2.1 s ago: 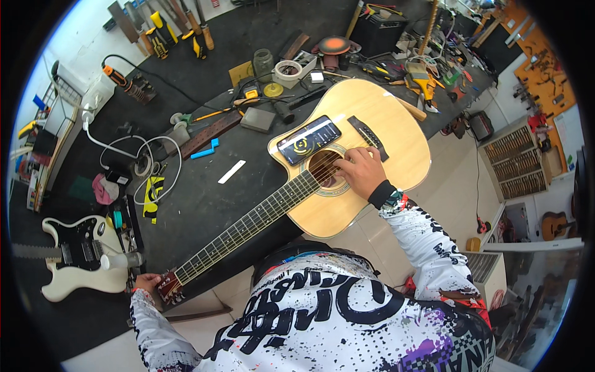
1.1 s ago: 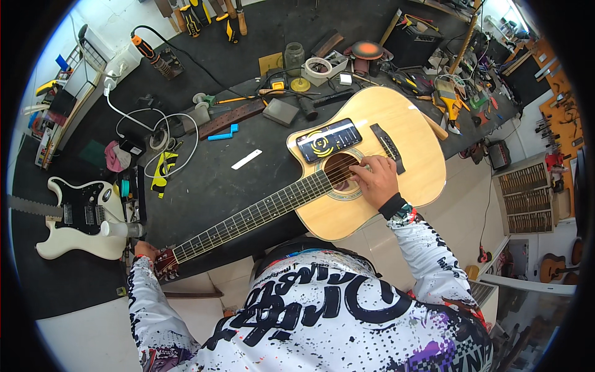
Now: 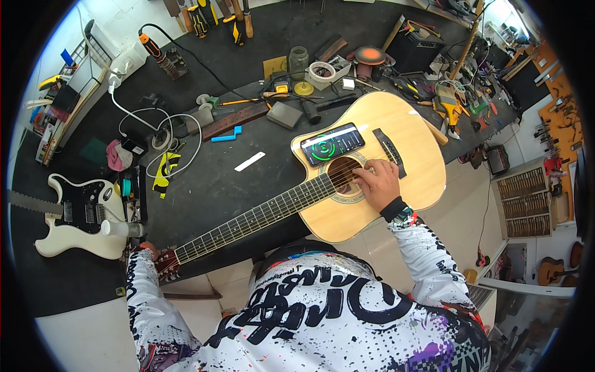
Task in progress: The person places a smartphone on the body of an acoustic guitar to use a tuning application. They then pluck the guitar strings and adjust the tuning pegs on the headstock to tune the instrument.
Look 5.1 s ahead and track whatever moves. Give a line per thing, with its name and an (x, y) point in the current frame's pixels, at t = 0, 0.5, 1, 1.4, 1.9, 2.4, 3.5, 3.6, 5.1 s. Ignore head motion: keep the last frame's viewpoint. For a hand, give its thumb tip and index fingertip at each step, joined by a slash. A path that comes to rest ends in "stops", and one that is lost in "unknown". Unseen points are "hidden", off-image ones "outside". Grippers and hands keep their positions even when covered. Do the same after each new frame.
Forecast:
left hand: (157, 253)/(151, 249) (162, 250)/(152, 246) (159, 245)/(163, 245) (162, 249)/(161, 249) (161, 251)/(159, 249) (161, 248)/(157, 244) (156, 249)/(149, 239) (159, 246)/(151, 237) (160, 247)/(162, 248)

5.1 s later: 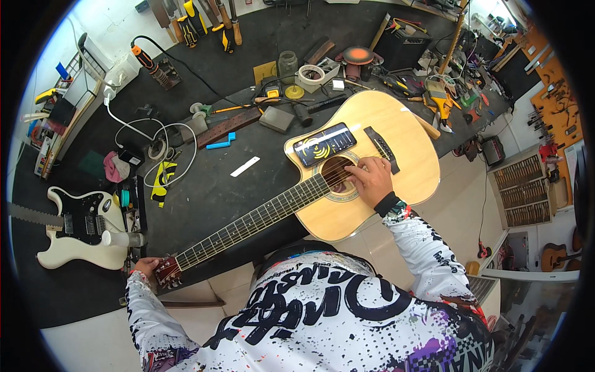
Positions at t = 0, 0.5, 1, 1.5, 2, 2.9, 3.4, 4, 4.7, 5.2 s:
left hand: (158, 259)/(161, 261) (158, 259)/(160, 260) (159, 258)/(160, 260) (159, 259)/(159, 261) (159, 259)/(158, 261) (159, 259)/(158, 261) (160, 259)/(158, 261) (160, 260)/(157, 262) (205, 262)/(185, 243) (217, 264)/(194, 245)
right hand: (351, 178)/(348, 168) (352, 178)/(349, 170) (352, 178)/(349, 170) (351, 178)/(348, 169) (351, 179)/(348, 170) (351, 178)/(347, 169) (351, 178)/(348, 171) (351, 178)/(348, 171) (346, 196)/(346, 167) (343, 196)/(346, 167)

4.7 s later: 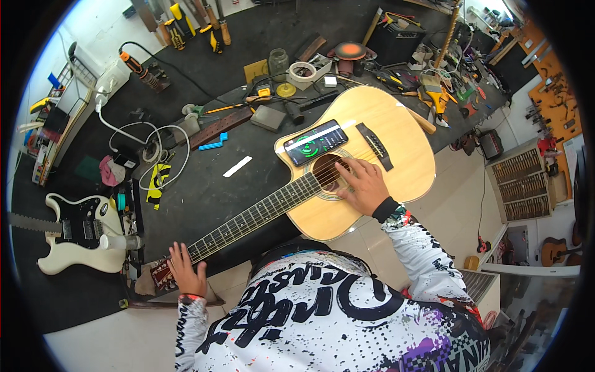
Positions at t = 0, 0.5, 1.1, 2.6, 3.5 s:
left hand: (201, 262)/(181, 245) (213, 264)/(189, 246) (213, 265)/(190, 247) (153, 262)/(153, 263) (164, 259)/(160, 261)
right hand: (339, 194)/(338, 165) (335, 194)/(338, 165) (336, 180)/(338, 166) (338, 177)/(342, 168) (348, 173)/(349, 164)

